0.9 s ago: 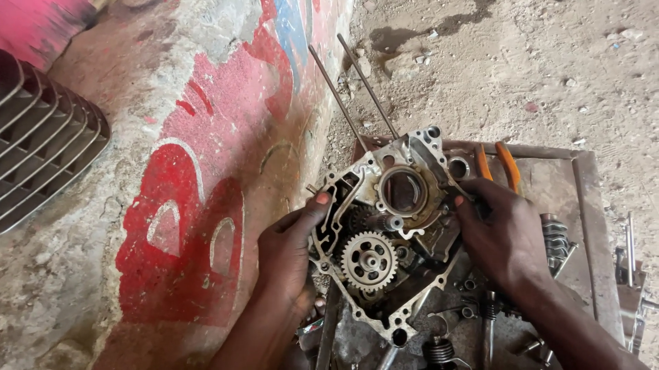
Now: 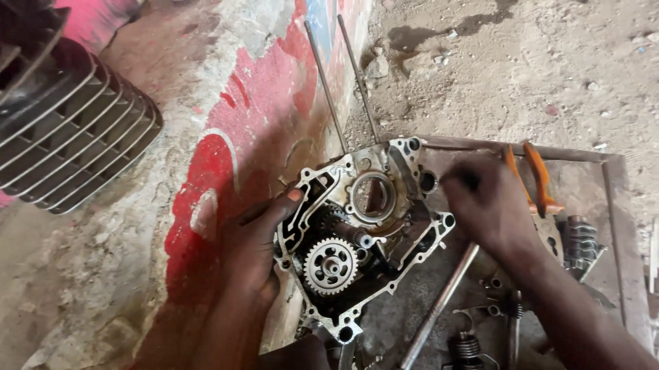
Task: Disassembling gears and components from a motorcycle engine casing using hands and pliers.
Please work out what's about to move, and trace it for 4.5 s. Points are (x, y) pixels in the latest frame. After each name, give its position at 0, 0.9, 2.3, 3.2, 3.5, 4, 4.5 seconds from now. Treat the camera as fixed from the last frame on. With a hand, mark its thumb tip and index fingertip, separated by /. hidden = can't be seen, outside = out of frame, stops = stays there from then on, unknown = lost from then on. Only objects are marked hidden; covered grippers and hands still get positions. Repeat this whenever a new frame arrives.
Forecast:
engine casing half with gears: (358, 238) (364, 251) (422, 229) (432, 229) stops
left hand: (299, 195)/(295, 188) (306, 193)/(295, 200) (361, 193)/(347, 202) (410, 200)/(412, 168) (409, 200)/(417, 188) (416, 197)/(416, 189) (414, 200)/(416, 193)
right hand: (445, 184)/(437, 188) (434, 174)/(425, 168) (503, 258)/(520, 250) (485, 217)/(484, 194) (485, 216)/(485, 194) (486, 217)/(485, 195) (485, 212)/(492, 182)

